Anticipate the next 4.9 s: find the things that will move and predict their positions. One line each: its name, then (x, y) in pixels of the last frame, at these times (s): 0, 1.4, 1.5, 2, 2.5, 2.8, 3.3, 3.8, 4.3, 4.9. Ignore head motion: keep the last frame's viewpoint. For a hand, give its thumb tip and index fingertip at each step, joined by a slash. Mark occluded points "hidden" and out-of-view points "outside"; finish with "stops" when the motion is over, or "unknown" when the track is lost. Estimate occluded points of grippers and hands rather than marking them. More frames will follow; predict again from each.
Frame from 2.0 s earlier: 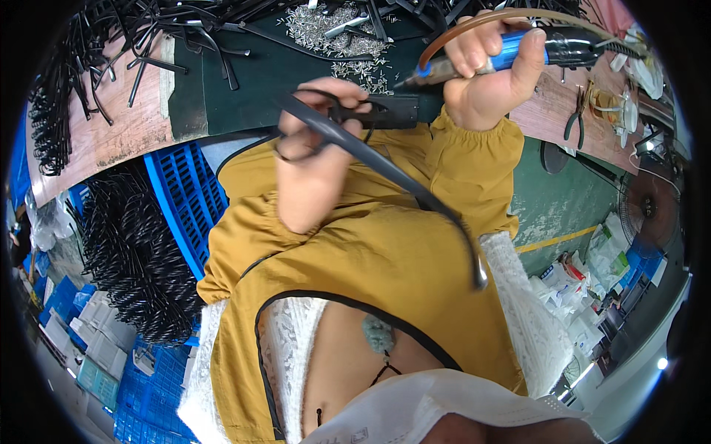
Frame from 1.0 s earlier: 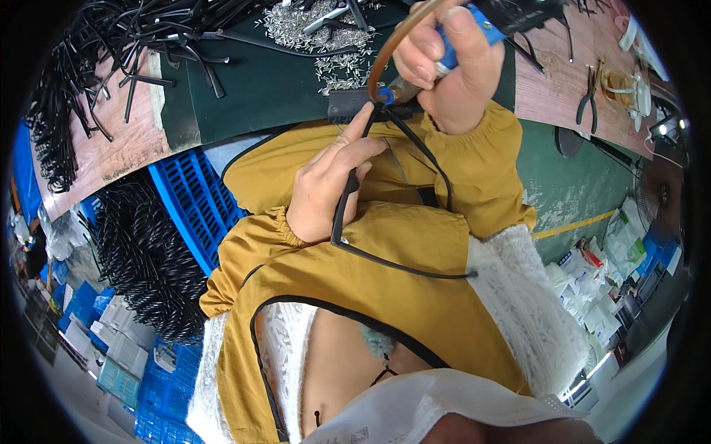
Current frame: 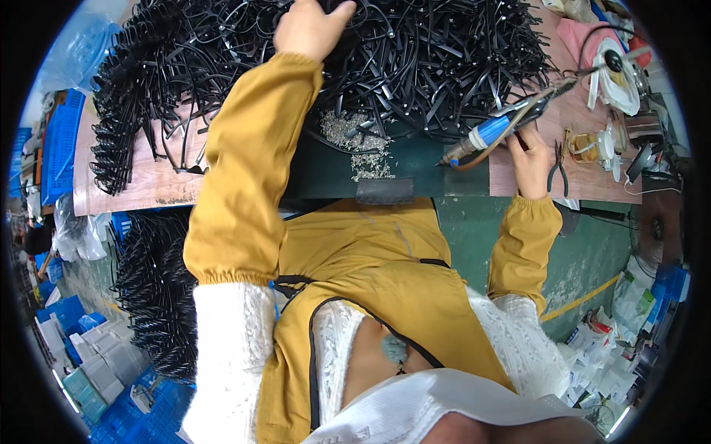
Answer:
blue and black electric screwdriver: (493, 131) (493, 131) (493, 131) (493, 131) (493, 131) (493, 131) (493, 131) (493, 131) (497, 126) (480, 146)
black eyeglass frame: hidden (334, 210) (339, 220) (354, 229) (289, 197) (291, 194) (370, 237) (370, 235) (377, 213) (385, 242)
black eyeglass temple arm: hidden (434, 160) (409, 158) (404, 164) (361, 217) (364, 218) (361, 279) (384, 264) (391, 291) (314, 259)
black eyeglass temple arm: hidden hidden hidden hidden hidden (352, 135) (436, 167) (396, 161) (379, 162) (359, 165)
left hand: outside (356, 209)/(336, 181) (361, 223)/(336, 194) (374, 227)/(354, 206) (271, 179)/(299, 170) (271, 173)/(304, 168) (377, 213)/(399, 212) (376, 213)/(398, 210) (378, 180)/(387, 163) (396, 214)/(406, 216)
right hand: (512, 131)/(513, 124) (396, 173)/(401, 169) (385, 171)/(390, 166) (380, 174)/(385, 171) (311, 128)/(308, 117) (374, 147)/(352, 135) (398, 179)/(398, 173) (382, 178)/(384, 173) (510, 123)/(501, 112) (491, 138)/(474, 127)

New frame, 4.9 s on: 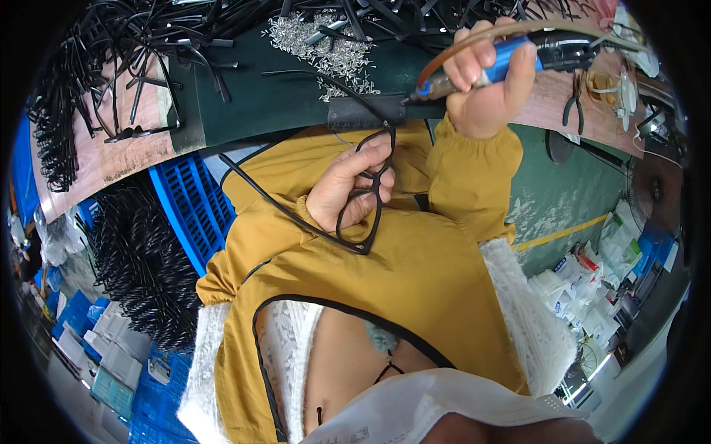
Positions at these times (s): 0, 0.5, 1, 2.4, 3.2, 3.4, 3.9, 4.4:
blue and black electric screwdriver: (509, 60) (491, 87) (484, 89) (481, 54) (520, 43) stops
black eyeglass frame: (373, 180) (371, 178) (368, 180) (342, 179) (123, 243) (134, 145) hidden hidden
black eyeglass temple arm: (283, 211) (279, 215) (273, 216) (419, 149) (162, 188) hidden hidden hidden
black eyeglass temple arm: (331, 81) (326, 84) (327, 84) (387, 269) (89, 172) hidden hidden hidden
left hand: (385, 143)/(398, 144) (381, 136)/(397, 133) (378, 138)/(394, 136) (356, 161)/(371, 149) (126, 224)/(114, 216) (120, 153)/(96, 148) (169, 1)/outside unknown
right hand: (526, 52)/(500, 33) (484, 80)/(472, 47) (482, 91)/(476, 52) (466, 24)/(448, 10) (551, 38)/(547, 33) (534, 39)/(542, 36) (511, 24)/(513, 16) (548, 57)/(556, 47)

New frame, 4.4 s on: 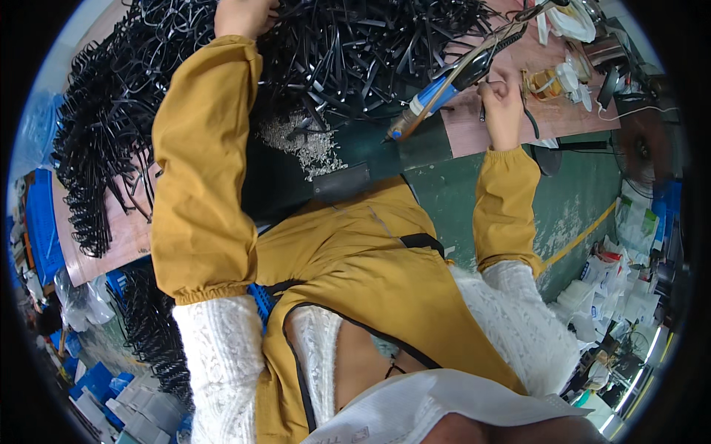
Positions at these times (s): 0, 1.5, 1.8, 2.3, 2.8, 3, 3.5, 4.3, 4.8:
blue and black electric screwdriver: (438, 94) (438, 94) (438, 94) (438, 94) (438, 94) (438, 94) (438, 94) (439, 86) (404, 88)
black eyeglass frame: hidden (290, 214) (258, 204) (258, 206) (263, 208) (341, 231) (341, 229) (336, 202) (328, 224)
black eyeglass temple arm: hidden (347, 171) (335, 207) (339, 205) (327, 228) (353, 271) (349, 275) (350, 221) (340, 233)
black eyeglass temple arm: hidden hidden hidden hidden hidden (380, 154) (366, 148) (345, 200) (329, 221)
left hand: outside (303, 211)/(279, 190) (257, 189)/(269, 181) (245, 185)/(273, 182) (241, 185)/(289, 183) (331, 203)/(365, 217) (340, 205)/(364, 199) (323, 176)/(335, 154) (322, 194)/(342, 188)
right hand: (482, 84)/(487, 71) (332, 183)/(324, 171) (230, 105)/(219, 97) (223, 61)/(215, 53) (372, 99)/(352, 104) (355, 161)/(351, 155) (341, 164)/(341, 158) (460, 84)/(446, 66) (413, 55)/(391, 47)

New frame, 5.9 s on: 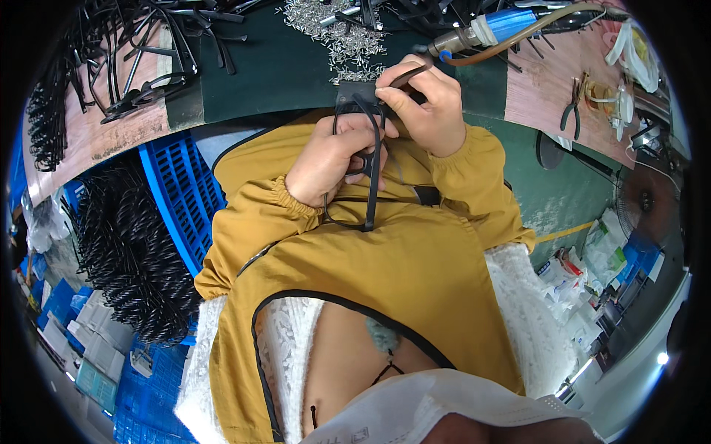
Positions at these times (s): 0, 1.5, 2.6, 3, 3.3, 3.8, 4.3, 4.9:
blue and black electric screwdriver: (511, 24) (489, 76) (495, 89) (487, 78) (482, 81) (496, 21) (490, 45) (470, 34)
black eyeglass frame: (362, 164) (373, 173) (373, 170) (372, 171) (366, 170) (323, 119) (359, 164) (368, 169)
black eyeglass temple arm: (375, 161) (352, 168) (350, 167) (350, 167) (342, 166) (329, 122) (425, 154) (424, 155)
black eyeglass temple arm: (409, 74) (311, 127) (320, 64) (317, 74) (317, 78) (218, 19) (408, 236) (416, 244)
left hand: (374, 130)/(393, 132) (376, 130)/(396, 129) (378, 120)/(399, 128) (379, 121)/(397, 130) (376, 118)/(400, 128) (306, 111)/(340, 71) (365, 140)/(380, 130) (368, 156)/(386, 134)
right hand: (382, 90)/(384, 82) (542, 101)/(483, 24) (542, 120)/(496, 52) (520, 94)/(484, 40) (494, 91)/(466, 54) outside (536, 24)/outside (497, 4)/outside

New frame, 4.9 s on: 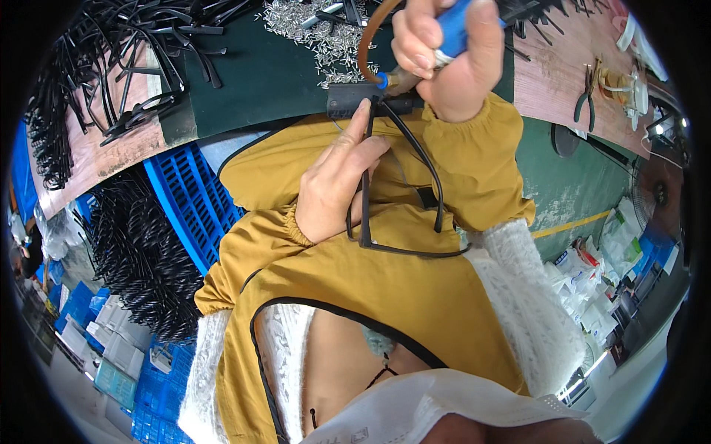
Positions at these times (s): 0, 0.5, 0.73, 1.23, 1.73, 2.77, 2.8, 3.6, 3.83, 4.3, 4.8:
blue and black electric screwdriver: (462, 24) (488, 79) (539, 31) (547, 37) stops
black eyeglass frame: (366, 175) (370, 175) (135, 215) (130, 99) (126, 111) (121, 135) stops
black eyeglass frame: hidden hidden hidden hidden hidden (297, 157) (301, 157) (247, 139) (228, 133) (229, 131) (356, 174)
black eyeglass temple arm: (417, 253) (428, 231) (122, 156) hidden hidden hidden hidden hidden hidden hidden hidden
black eyeglass temple arm: hidden hidden hidden hidden hidden (422, 60) (425, 59) (362, 129) (340, 165) (343, 153) (329, 212)
left hand: (366, 160)/(382, 139) (355, 150)/(369, 143) (152, 187)/(139, 181) (129, 86)/(134, 81) unknown
right hand: outside (535, 65)/(473, 26) (566, 17)/outside (495, 28)/(506, 7) (561, 19)/(568, 19) (370, 80)/(371, 72) (369, 78)/(370, 70) (345, 98)/(313, 67) (155, 25)/(145, 20) unknown

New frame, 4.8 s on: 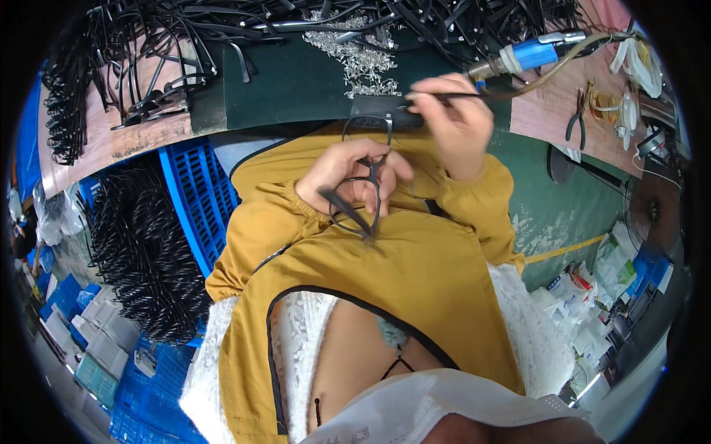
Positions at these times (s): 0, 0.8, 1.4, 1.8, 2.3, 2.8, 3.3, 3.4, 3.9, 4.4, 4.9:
blue and black electric screwdriver: (534, 53) (534, 53) (509, 41) (518, 55) (492, 85) (498, 28) (484, 57) (482, 58) (467, 57) (535, 58) (519, 53)
black eyeglass frame: (371, 175) (406, 158) (343, 153) (385, 180) (381, 177) (359, 146) (357, 172) (356, 172) (352, 168) (119, 150) hidden
black eyeglass temple arm: (344, 209) (454, 228) (328, 275) (294, 211) (286, 209) (324, 261) (433, 147) (431, 146) (435, 157) hidden hidden
black eyeglass temple arm: (461, 95) (351, 82) (260, 86) (344, 88) (338, 86) (369, 164) (401, 257) (399, 258) (398, 247) hidden hidden
left hand: (377, 138)/(398, 156) (408, 111)/(417, 100) (338, 119)/(366, 115) (395, 142)/(409, 142) (391, 136)/(410, 134) (353, 112)/(387, 107) (370, 155)/(384, 144) (368, 155)/(383, 143) (362, 150)/(371, 144) (129, 149)/(110, 142) (181, 12)/(175, 5)
right hand: (412, 99)/(410, 93) (503, 115)/(501, 98) (539, 32)/(507, 13) (550, 45)/(519, 24) (484, 77)/(471, 56) outside (501, 39)/(468, 25) (492, 39)/(465, 27) (491, 38)/(456, 28) (553, 51)/(528, 27) (484, 37)/(496, 20)

